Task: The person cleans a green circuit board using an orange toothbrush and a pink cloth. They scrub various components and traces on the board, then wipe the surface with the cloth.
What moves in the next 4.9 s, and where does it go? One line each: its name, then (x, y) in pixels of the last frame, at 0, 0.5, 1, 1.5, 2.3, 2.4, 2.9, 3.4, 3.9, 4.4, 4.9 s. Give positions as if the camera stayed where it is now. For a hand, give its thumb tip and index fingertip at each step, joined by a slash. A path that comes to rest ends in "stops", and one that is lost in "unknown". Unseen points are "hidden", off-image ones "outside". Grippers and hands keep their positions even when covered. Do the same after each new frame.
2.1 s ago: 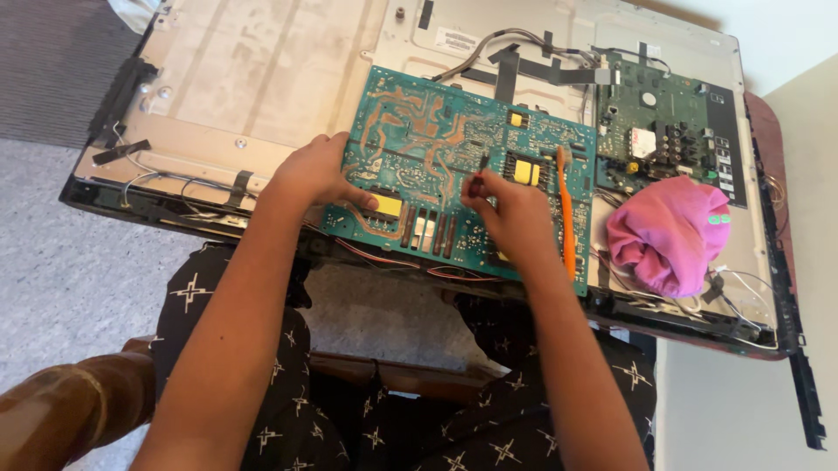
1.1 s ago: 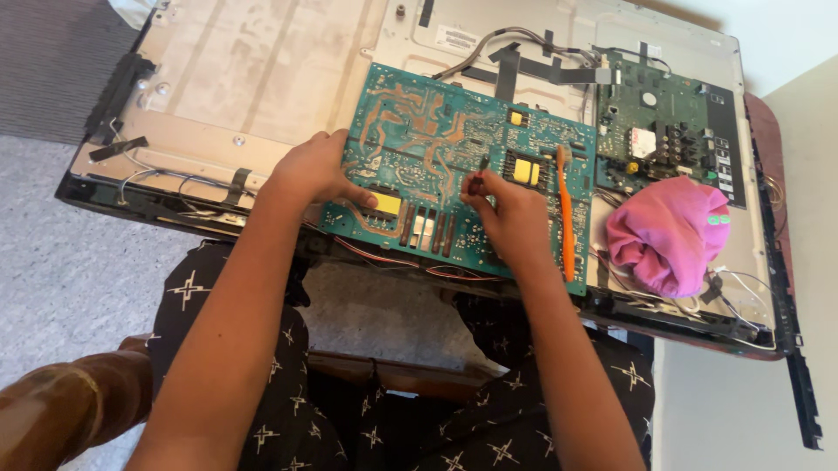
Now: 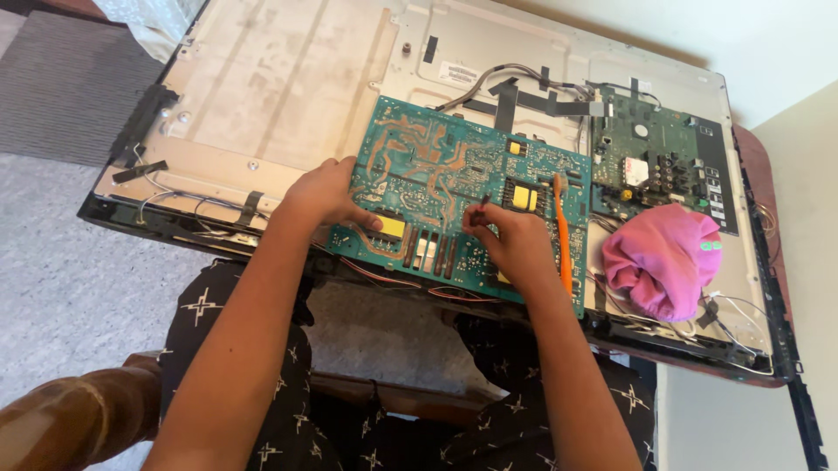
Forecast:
orange toothbrush: (563, 237) (563, 237) (563, 237) (563, 237) (572, 227) (544, 227) (542, 231) (528, 259) (511, 288) (515, 237) (555, 225)
small red and black screwdriver: (479, 216) (467, 212) (464, 211) (482, 212) (583, 230) (554, 227) (558, 234) (549, 259) (534, 282) (544, 246) (568, 229)
right hand: (468, 227)/(470, 216) (462, 222)/(463, 208) (458, 221)/(458, 207) (469, 223)/(474, 213) (564, 236)/(566, 211) (540, 238)/(538, 215) (543, 253)/(542, 234) (533, 283)/(527, 257) (526, 298)/(516, 276) (527, 260)/(525, 244) (552, 244)/(557, 224)

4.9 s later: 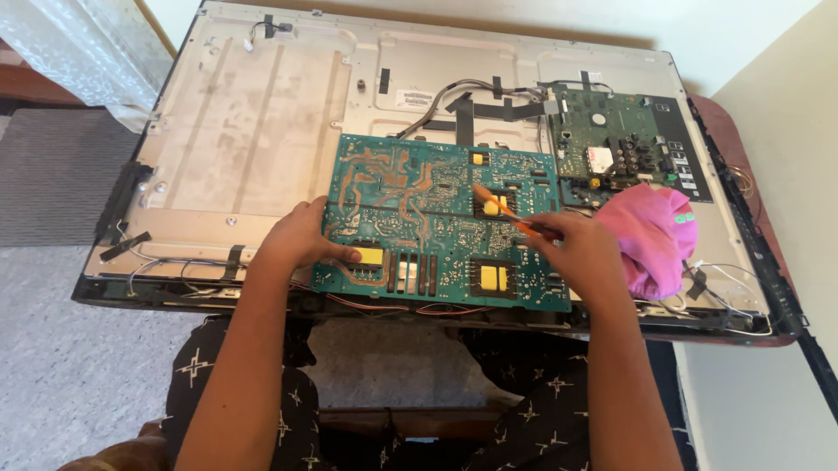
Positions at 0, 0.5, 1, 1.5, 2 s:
orange toothbrush: (524, 226) (507, 237) (520, 248) stops
small red and black screwdriver: (538, 228) (527, 219) (451, 215) stops
right hand: (525, 245)/(527, 224) (514, 233)/(506, 210) (440, 238)/(437, 217) (443, 238)/(448, 224) (442, 236)/(444, 225)

